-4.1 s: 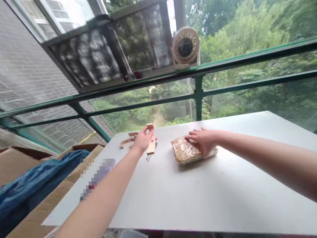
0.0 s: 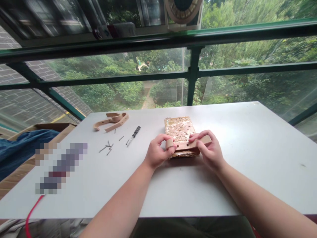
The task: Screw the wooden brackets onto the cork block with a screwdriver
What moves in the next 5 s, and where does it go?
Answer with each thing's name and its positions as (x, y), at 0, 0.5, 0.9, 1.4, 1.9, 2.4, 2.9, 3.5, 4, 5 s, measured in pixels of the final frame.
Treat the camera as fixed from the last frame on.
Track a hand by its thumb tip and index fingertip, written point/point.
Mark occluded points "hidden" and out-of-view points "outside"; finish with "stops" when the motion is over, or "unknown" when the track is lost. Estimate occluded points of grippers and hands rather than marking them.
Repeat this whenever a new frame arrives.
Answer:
small metal screw: (128, 141) (128, 141) (128, 141) hidden hidden hidden (177, 142) (180, 144) stops
left hand: (175, 147)/(172, 143) (175, 147)/(170, 145) (175, 150)/(172, 142) (134, 140)/(133, 135) (126, 148)/(130, 142) (128, 143)/(129, 144) (177, 143)/(179, 137) (181, 145)/(179, 141) (179, 147)/(176, 140) (178, 146)/(178, 145)

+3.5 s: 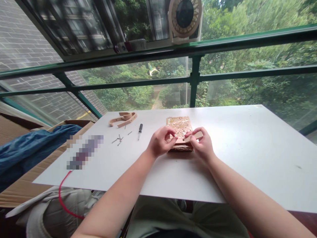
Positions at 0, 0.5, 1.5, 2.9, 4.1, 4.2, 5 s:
curved wooden bracket: (181, 140) (181, 139) (180, 140) (179, 140) (169, 140) stops
left hand: (176, 139)/(174, 135) (175, 141)/(173, 134) (174, 140)/(174, 139) (175, 142)/(175, 139) (174, 143)/(174, 139) (173, 143)/(174, 139) (173, 144)/(173, 142)
right hand: (191, 136)/(194, 135) (191, 136)/(193, 134) (191, 137)/(193, 134) (186, 142)/(182, 139) (177, 142)/(174, 144) (176, 143)/(174, 145) (177, 143)/(178, 148)

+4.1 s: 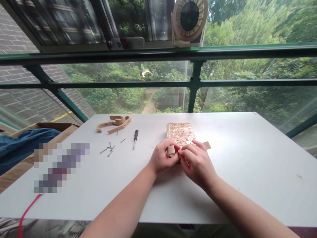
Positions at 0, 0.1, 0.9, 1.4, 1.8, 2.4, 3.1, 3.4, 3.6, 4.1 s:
left hand: (179, 154)/(179, 150) (178, 154)/(179, 150) (178, 156)/(178, 153) (176, 156)/(178, 154) (177, 157)/(177, 153) (179, 157)/(176, 155) (179, 158)/(174, 156) (178, 157)/(175, 153) (179, 157)/(175, 151) (180, 158)/(173, 141)

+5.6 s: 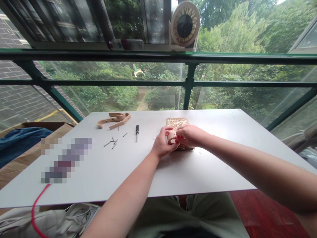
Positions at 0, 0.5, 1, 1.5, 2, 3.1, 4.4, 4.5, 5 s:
curved wooden bracket: (172, 137) (172, 136) (172, 137) (172, 137) (173, 137) (185, 140) (185, 140) (185, 140) (181, 139)
black-handled screwdriver: (137, 132) (137, 132) (137, 132) (137, 132) (137, 132) hidden (197, 136) (197, 128) (186, 125)
left hand: (179, 144)/(173, 130) (179, 144)/(172, 130) (179, 144)/(172, 130) (179, 144)/(173, 130) (179, 144)/(173, 130) (148, 130)/(141, 125) (190, 141)/(188, 130) (180, 134)/(179, 124) (175, 145)/(174, 136)
right hand: (177, 140)/(182, 142) (179, 140)/(178, 142) (178, 140)/(181, 142) (179, 140)/(179, 142) (179, 140)/(181, 142) (209, 123)/(208, 125) (209, 130)/(201, 126) (209, 121)/(203, 119) (191, 127)/(185, 121)

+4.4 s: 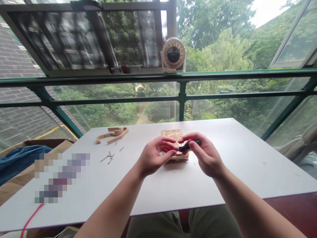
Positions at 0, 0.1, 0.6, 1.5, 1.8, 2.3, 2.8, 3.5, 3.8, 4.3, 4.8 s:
black-handled screwdriver: (183, 148) (181, 141) (176, 138) (173, 141) stops
left hand: (176, 153)/(175, 143) (168, 147)/(167, 137) (168, 157)/(168, 149) (168, 155)/(170, 151) (168, 155)/(169, 152) (168, 155)/(168, 152) (168, 154)/(168, 151) (169, 154)/(169, 151) (172, 155)/(172, 151) (172, 150)/(170, 149) (171, 149)/(169, 150)
right hand: (191, 142)/(185, 139) (189, 134)/(186, 132) (180, 140)/(173, 134) (171, 140)/(172, 139) (168, 138)/(169, 138) (165, 136)/(167, 137) (171, 137)/(166, 135) (168, 138)/(170, 137) (169, 138)/(174, 139) (169, 138)/(174, 138) (175, 138)/(166, 132)

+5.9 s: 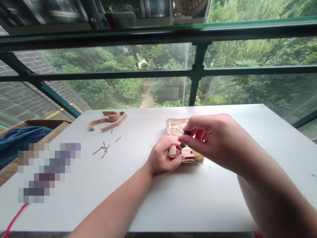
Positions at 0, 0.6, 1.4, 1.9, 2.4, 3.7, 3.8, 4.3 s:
left hand: (182, 156)/(182, 147) (181, 156)/(181, 146) (181, 156)/(178, 151) (180, 156)/(176, 152) (181, 156)/(180, 150) (182, 153)/(178, 154) stops
right hand: (183, 139)/(192, 140) (182, 135)/(185, 136) (179, 134)/(179, 137) (189, 138)/(182, 140) (192, 141)/(189, 143) (190, 145)/(183, 140) (190, 145)/(184, 141) (190, 142)/(183, 141)

